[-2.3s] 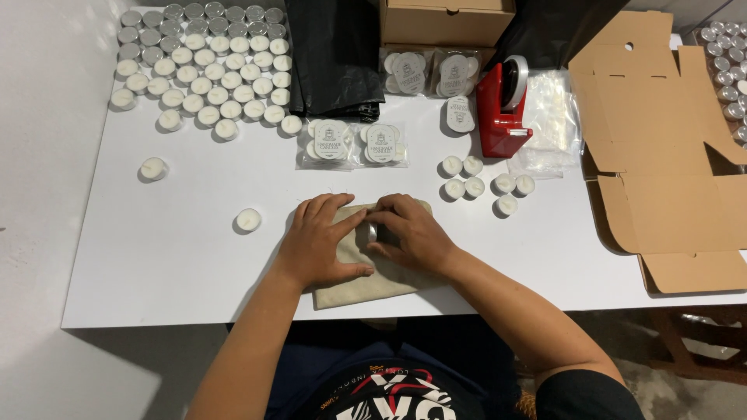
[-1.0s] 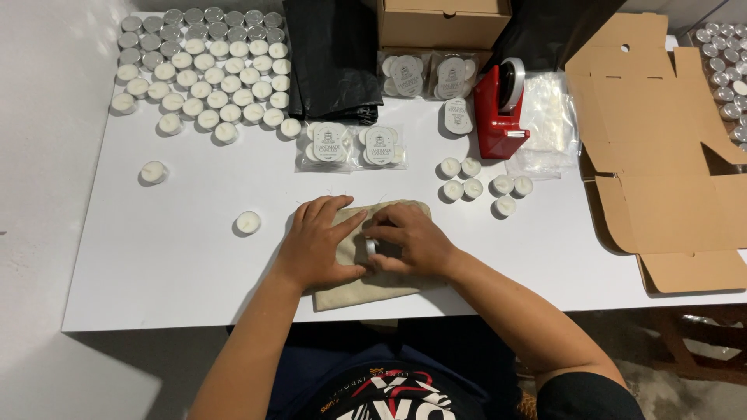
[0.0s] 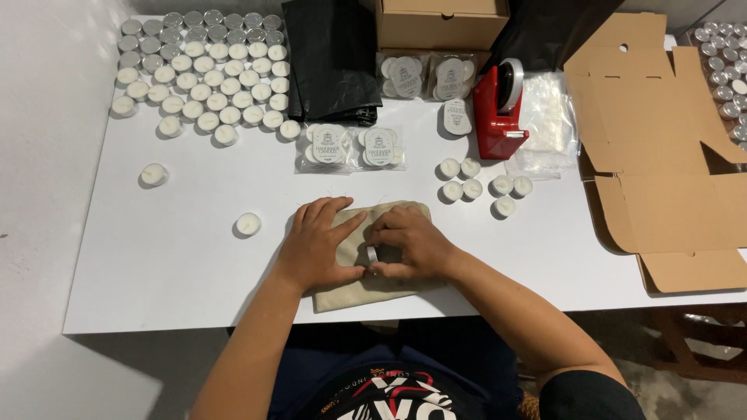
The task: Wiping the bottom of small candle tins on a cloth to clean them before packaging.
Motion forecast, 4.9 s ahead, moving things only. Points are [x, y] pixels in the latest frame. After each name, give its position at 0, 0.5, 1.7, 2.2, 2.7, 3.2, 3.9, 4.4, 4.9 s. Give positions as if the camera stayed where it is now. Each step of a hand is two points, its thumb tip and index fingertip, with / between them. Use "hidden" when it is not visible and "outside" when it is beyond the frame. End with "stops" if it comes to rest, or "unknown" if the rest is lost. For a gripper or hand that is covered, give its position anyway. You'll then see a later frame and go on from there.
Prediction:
white tealight candle in metal tin: [372, 254] [374, 252] [381, 254] [540, 212] [526, 207] stops
white tealight candle in metal tin: [249, 224] [249, 224] [249, 224] [249, 224] [252, 227] [254, 230] [379, 242] stops
left hand: [372, 273]/[365, 217] [373, 272]/[365, 216] [371, 273]/[365, 215] [376, 271]/[364, 215] [314, 235]/[303, 201] [266, 235]/[256, 223] [373, 271]/[374, 204] [387, 276]/[365, 196] [390, 280]/[364, 196]
right hand: [369, 272]/[368, 246] [368, 268]/[370, 244] [380, 267]/[371, 245] [531, 217]/[551, 195] [530, 223]/[546, 202] [551, 216]/[568, 200] [386, 251]/[371, 231] [380, 249]/[374, 223] [381, 254]/[371, 228]

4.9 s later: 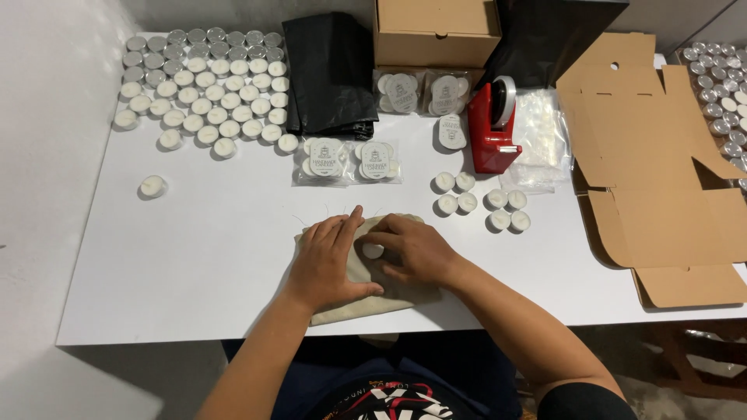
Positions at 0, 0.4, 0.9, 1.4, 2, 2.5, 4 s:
right hand: [376, 265]/[367, 239] [374, 258]/[368, 235] [373, 259]/[369, 233] [372, 258]/[369, 232] [374, 266]/[370, 242] [374, 262]/[374, 236] [373, 250]/[370, 235]

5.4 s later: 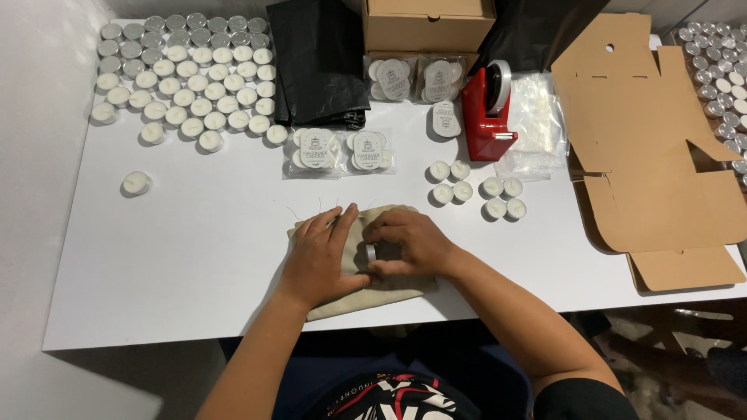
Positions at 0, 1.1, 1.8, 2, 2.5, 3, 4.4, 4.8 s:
white tealight candle in metal tin: [370, 253] [371, 249] [367, 235] [368, 232] [367, 235] [373, 241] [371, 246] [370, 237]
left hand: [379, 281]/[353, 206] [380, 279]/[358, 214] [380, 281]/[359, 223] [384, 281]/[359, 221] [382, 280]/[359, 220] [381, 280]/[359, 220] [383, 286]/[358, 218] [385, 290]/[350, 202]
right hand: [368, 267]/[367, 243] [368, 261]/[367, 238] [368, 246]/[363, 223] [371, 246]/[366, 220] [365, 251]/[365, 225] [374, 236]/[369, 229] [370, 258]/[367, 235] [369, 250]/[368, 225]

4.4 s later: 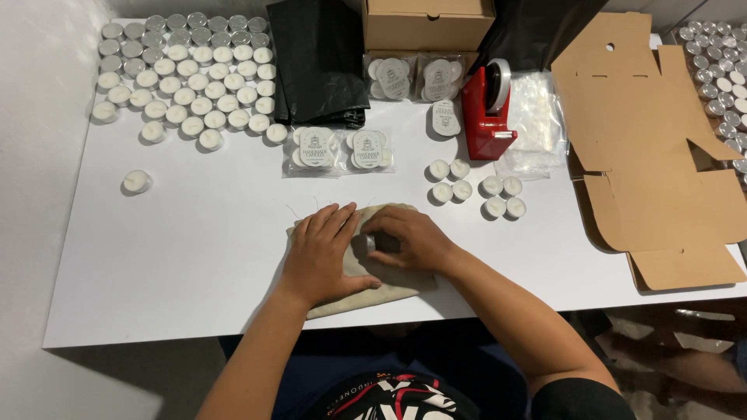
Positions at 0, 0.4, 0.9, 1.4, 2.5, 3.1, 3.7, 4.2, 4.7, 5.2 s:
left hand: [382, 283]/[357, 216] [384, 288]/[349, 200] [391, 311]/[365, 284] stops
right hand: [369, 255]/[366, 232] [368, 248]/[368, 223] [366, 263]/[358, 240] [364, 271]/[362, 247] [358, 266]/[353, 222] [353, 260]/[352, 237] [350, 262]/[360, 236] [353, 266]/[345, 227] [355, 260]/[342, 241] [353, 257]/[350, 236]

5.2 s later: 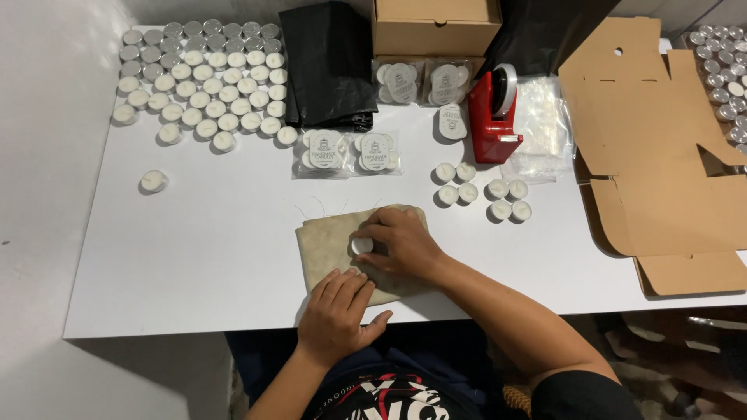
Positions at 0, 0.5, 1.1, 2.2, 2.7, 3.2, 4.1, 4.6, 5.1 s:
right hand: [357, 257]/[354, 237] [355, 254]/[354, 231] [350, 254]/[367, 230] [353, 259]/[358, 218] [359, 257]/[353, 225] [366, 260]/[361, 229] [367, 260]/[363, 238] [367, 252]/[363, 229] [365, 255]/[363, 232]

